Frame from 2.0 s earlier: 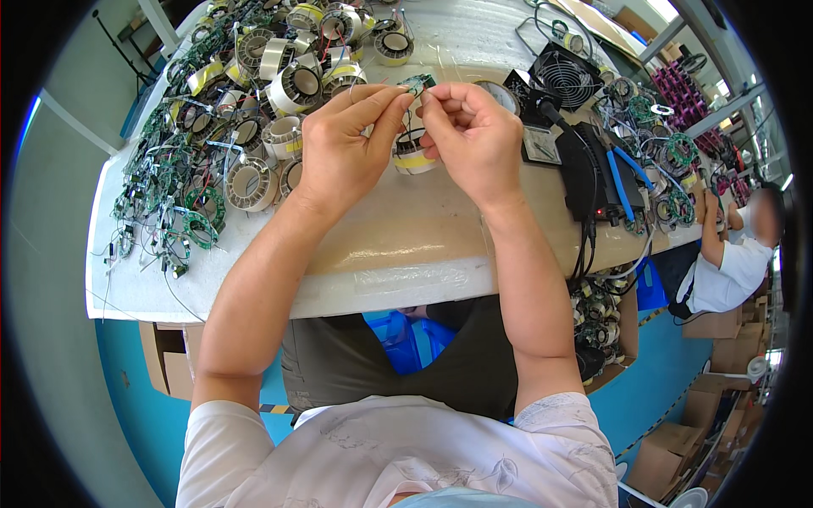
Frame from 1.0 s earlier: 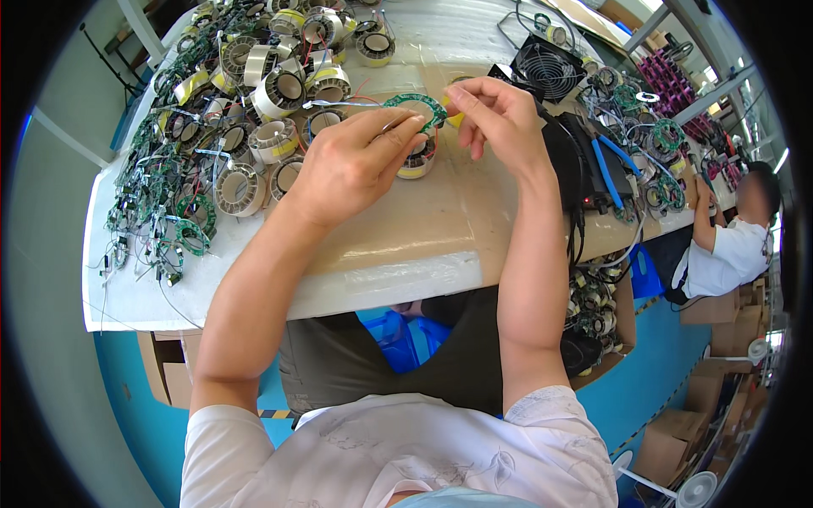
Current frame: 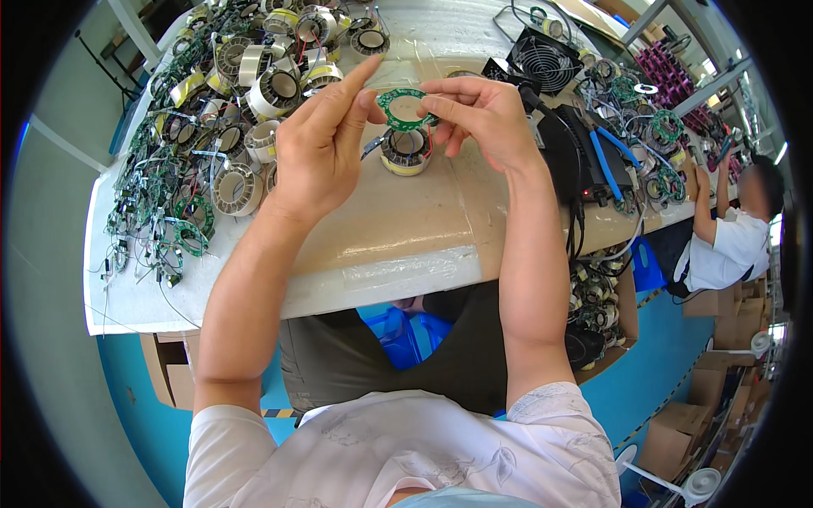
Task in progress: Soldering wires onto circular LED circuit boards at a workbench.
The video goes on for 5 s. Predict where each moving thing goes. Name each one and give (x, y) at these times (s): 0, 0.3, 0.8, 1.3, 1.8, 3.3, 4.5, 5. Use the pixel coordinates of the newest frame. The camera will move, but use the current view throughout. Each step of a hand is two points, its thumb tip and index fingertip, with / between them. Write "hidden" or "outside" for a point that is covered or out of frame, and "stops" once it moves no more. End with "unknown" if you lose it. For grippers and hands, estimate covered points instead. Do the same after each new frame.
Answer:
black soldering iron: (530, 98) (530, 98) (530, 98) (530, 98) (530, 98) (514, 167) hidden (501, 179)
left hand: (370, 97)/(370, 50) (383, 113)/(387, 101) (384, 106)/(382, 98) (374, 110)/(371, 109) (388, 124)/(384, 121) (388, 127)/(388, 127) stops
right hand: (430, 100)/(424, 92) (431, 100)/(424, 92) (430, 101)/(423, 91) (432, 100)/(424, 90) (433, 99)/(424, 90) (539, 181)/(528, 158) unknown

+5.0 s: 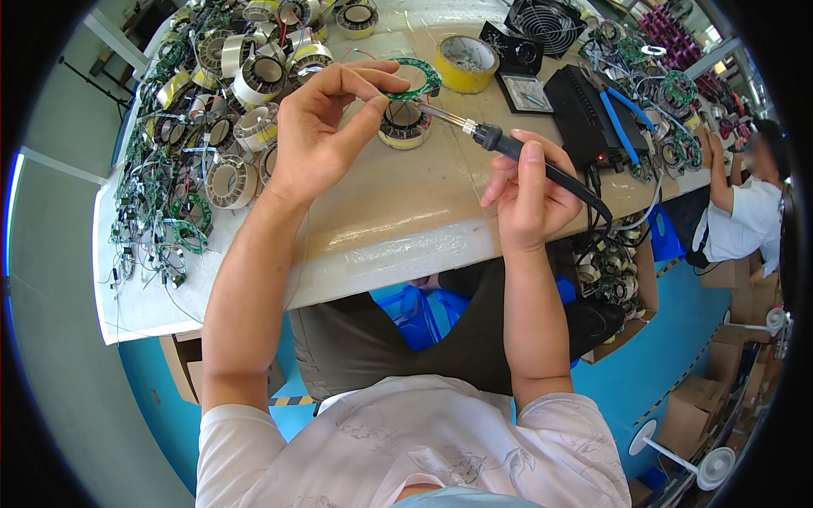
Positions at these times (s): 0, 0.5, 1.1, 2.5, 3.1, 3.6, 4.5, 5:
black soldering iron: (507, 145) (528, 111) (441, 80) (521, 131) (516, 131) (515, 131) (524, 128) (574, 110)
right hand: (526, 146)/(519, 133) (513, 109)/(519, 88) (428, 105)/(420, 79) (548, 138)/(531, 114) (532, 131)/(523, 115) (531, 132)/(523, 115) (547, 133)/(529, 112) (567, 101)/(569, 97)

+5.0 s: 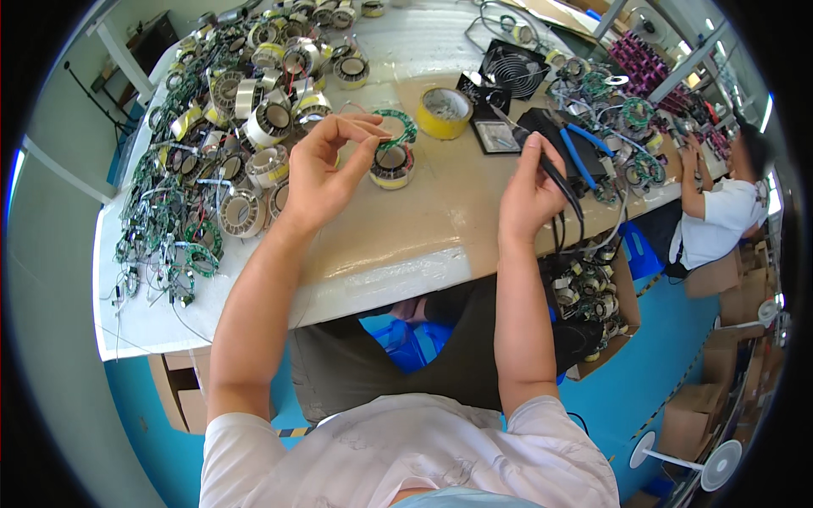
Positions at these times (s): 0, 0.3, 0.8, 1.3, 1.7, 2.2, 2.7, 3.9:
green ring circuit board: (394, 128) (387, 128) (379, 120) (665, 84) hidden hidden hidden hidden
motor stator with yellow tape: (391, 166) (391, 166) (391, 166) (642, 116) (645, 125) hidden hidden hidden
black soldering iron: (531, 146) (502, 107) stops
motor stator with yellow tape: (300, 154) (300, 154) (300, 154) (300, 154) (300, 154) (300, 154) hidden (374, 157)
thin solder wire: (380, 138) (372, 139) hidden hidden hidden hidden (358, 124) hidden
left hand: (369, 141)/(370, 141) (363, 141)/(362, 141) (344, 131)/(345, 131) (337, 116)/(337, 127) (349, 130)/(350, 134) (398, 170)/(405, 143) (343, 140)/(344, 135) (202, 171)/(197, 163)
right hand: (526, 139)/(528, 135) (492, 108)/(485, 111) (386, 144)/(395, 141) (661, 98)/(651, 101) (649, 136)/(657, 143) (667, 110)/(668, 106) (369, 123)/(357, 123) (383, 173)/(391, 151)

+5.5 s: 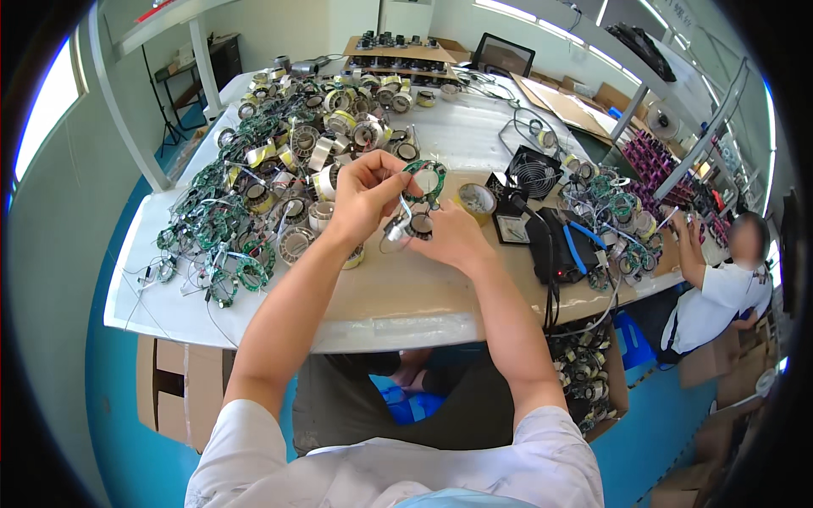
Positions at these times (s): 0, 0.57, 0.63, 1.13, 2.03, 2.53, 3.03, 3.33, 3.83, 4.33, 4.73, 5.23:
motor stator with yellow tape: (420, 226) (445, 244) (443, 244) (439, 242) (441, 247) (435, 259) stops
green ring circuit board: (423, 180) (405, 185) (400, 180) (422, 191) (404, 177) (414, 207) (417, 203) (421, 203) stops
left hand: (407, 173)/(408, 171) (400, 181)/(400, 176) (394, 178)/(394, 170) (407, 197)/(413, 187) (393, 185)/(395, 172) (406, 209)/(407, 193) (405, 208)/(411, 191) (405, 207)/(412, 192) (405, 208)/(413, 192) (409, 212)/(415, 196) stops
right hand: (410, 248)/(433, 216) (462, 259)/(429, 230) (458, 261)/(429, 227) (443, 207)/(449, 178) (434, 264)/(429, 218) (431, 227)/(425, 222) (421, 213)/(419, 208) (421, 212)/(422, 207) (421, 209)/(423, 206) (423, 209)/(421, 207) (425, 214)/(425, 210) (424, 218)/(425, 215)

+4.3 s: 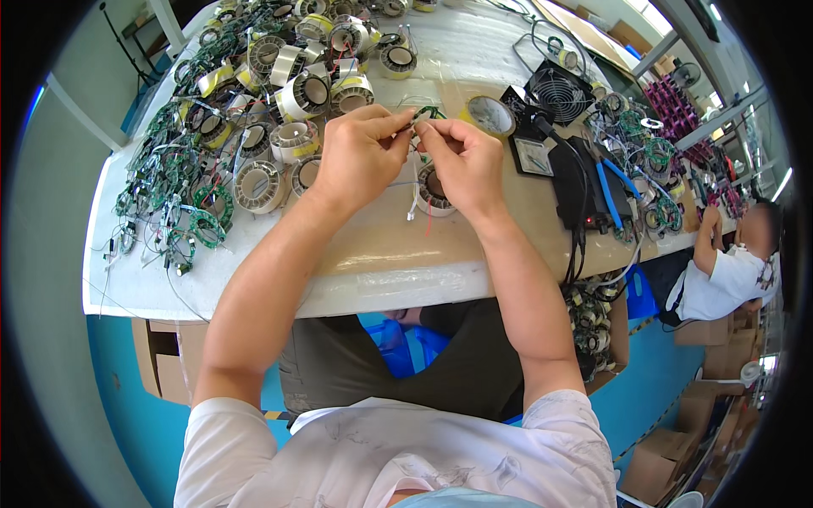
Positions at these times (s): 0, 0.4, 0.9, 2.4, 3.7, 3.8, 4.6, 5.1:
motor stator with yellow tape: (436, 189) (436, 189) (436, 189) (428, 180) (420, 176) (420, 165) (426, 178) (423, 177)
green ring circuit board: (426, 117) (429, 120) (427, 121) (423, 132) (417, 110) (410, 107) (429, 113) (432, 117)
left hand: (403, 132)/(412, 112) (407, 134)/(415, 112) (409, 136)/(418, 116) (425, 149)/(430, 137) (398, 117)/(406, 100) (390, 111)/(399, 95) (410, 122)/(414, 107) (413, 127)/(420, 112)
right hand: (422, 129)/(419, 126) (424, 135)/(424, 130) (424, 141)/(425, 136) (442, 198)/(434, 180) (435, 131)/(426, 129) (425, 120)/(420, 116) (430, 135)/(429, 129) (428, 134)/(427, 129)

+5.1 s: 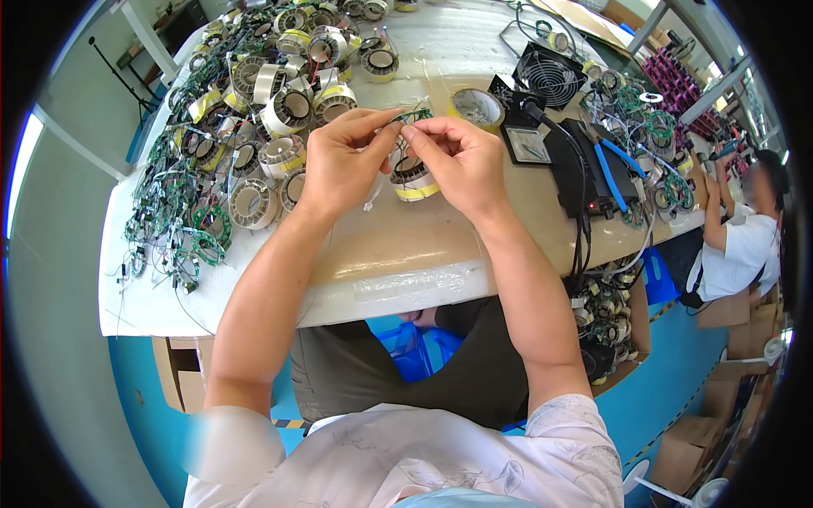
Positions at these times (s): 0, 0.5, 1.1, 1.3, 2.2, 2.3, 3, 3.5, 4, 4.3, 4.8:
motor stator with yellow tape: (414, 178) (404, 183) (406, 182) (420, 179) (414, 175) (412, 174) (411, 177) (419, 173) (427, 167) stops
left hand: (396, 129)/(402, 113) (382, 128)/(387, 121) (385, 124)/(388, 121) (400, 123)/(402, 120) (393, 118)/(395, 118) (393, 118)/(396, 117) (399, 121)/(402, 115) (406, 123)/(407, 112) (419, 149)/(425, 134) stops
right hand: (411, 134)/(410, 129) (396, 141)/(401, 135) (407, 134)/(416, 111) (426, 126)/(427, 110) (422, 124)/(427, 119) (419, 126)/(427, 123) (421, 127)/(426, 128) (428, 119)/(431, 118) (443, 123)/(448, 135) (439, 116)/(434, 121) (436, 120)/(430, 115)

